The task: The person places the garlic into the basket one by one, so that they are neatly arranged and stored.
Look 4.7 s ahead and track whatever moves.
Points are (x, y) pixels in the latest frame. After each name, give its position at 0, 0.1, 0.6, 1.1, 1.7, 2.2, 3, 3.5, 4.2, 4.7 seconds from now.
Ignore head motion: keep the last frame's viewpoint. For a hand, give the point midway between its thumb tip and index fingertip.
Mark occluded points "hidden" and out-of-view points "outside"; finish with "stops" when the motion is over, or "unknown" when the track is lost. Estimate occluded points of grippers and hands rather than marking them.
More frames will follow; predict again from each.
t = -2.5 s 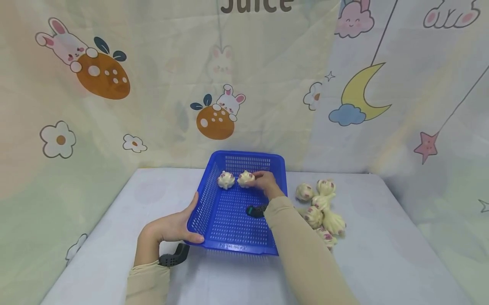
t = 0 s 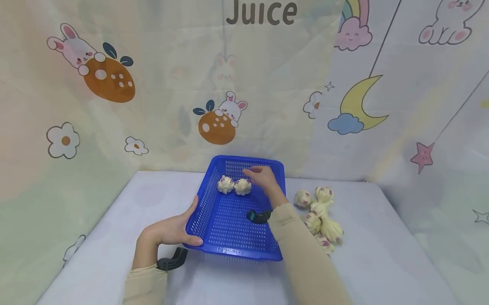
white garlic bulb with purple marks: (325, 246) (325, 246) (325, 246) (325, 246) (325, 246) (325, 246) (320, 246) (317, 244) (314, 245) (312, 246)
right hand: (249, 170) (247, 169) (254, 177) (281, 206) (320, 205) (324, 234) (317, 244) (317, 245) (313, 248) (312, 250)

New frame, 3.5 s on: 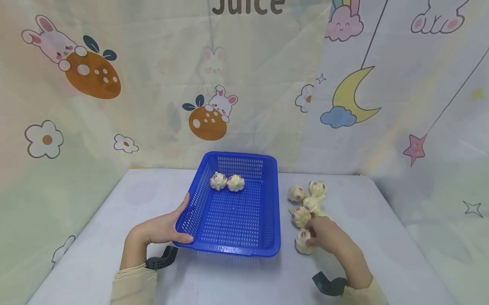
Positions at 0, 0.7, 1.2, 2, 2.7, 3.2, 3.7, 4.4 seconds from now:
white garlic bulb with purple marks: (306, 241) (303, 243) (301, 243) (298, 230) (296, 214) (291, 206) (279, 204) (245, 178)
right hand: (309, 241) (305, 244) (304, 245) (300, 231) (302, 214) (299, 209) (290, 205) (256, 176)

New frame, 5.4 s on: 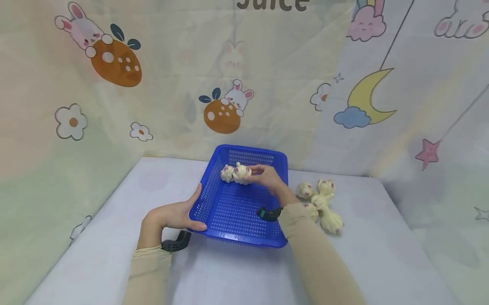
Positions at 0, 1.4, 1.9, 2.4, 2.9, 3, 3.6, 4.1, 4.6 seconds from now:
white garlic bulb with purple marks: (242, 174) (224, 195) (225, 190) stops
right hand: (247, 174) (228, 195) (232, 195) (231, 193) (231, 191) (231, 190) (232, 191) (242, 177) (278, 188)

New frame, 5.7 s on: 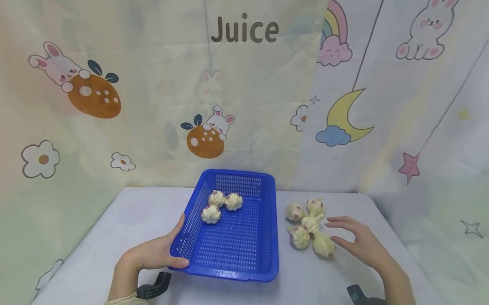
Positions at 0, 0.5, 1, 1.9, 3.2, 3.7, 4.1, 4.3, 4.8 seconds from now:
white garlic bulb with purple marks: (323, 245) (323, 245) (323, 244) (325, 245) (324, 248) (325, 249) (325, 246) (327, 242) (327, 230)
right hand: (331, 234) (326, 246) (325, 250) (326, 252) (322, 252) (322, 251) (324, 249) (326, 245) (326, 231)

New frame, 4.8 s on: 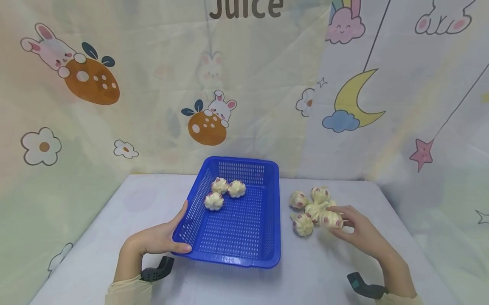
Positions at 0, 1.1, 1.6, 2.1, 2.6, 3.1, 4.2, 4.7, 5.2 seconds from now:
white garlic bulb with purple marks: (331, 220) (322, 210) (320, 207) (317, 205) (306, 204) (279, 198) (235, 184) (233, 194) (234, 205)
right hand: (330, 222) (325, 212) (325, 207) (324, 205) (314, 208) (286, 202) (242, 185) (239, 195) (240, 204)

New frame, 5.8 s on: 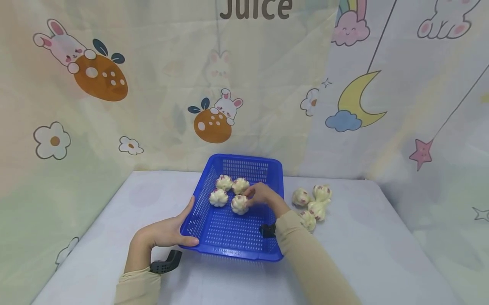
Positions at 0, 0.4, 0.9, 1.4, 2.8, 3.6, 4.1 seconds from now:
right hand: (246, 203) (246, 202) (245, 200) (244, 199) (244, 197) (247, 179) (248, 184)

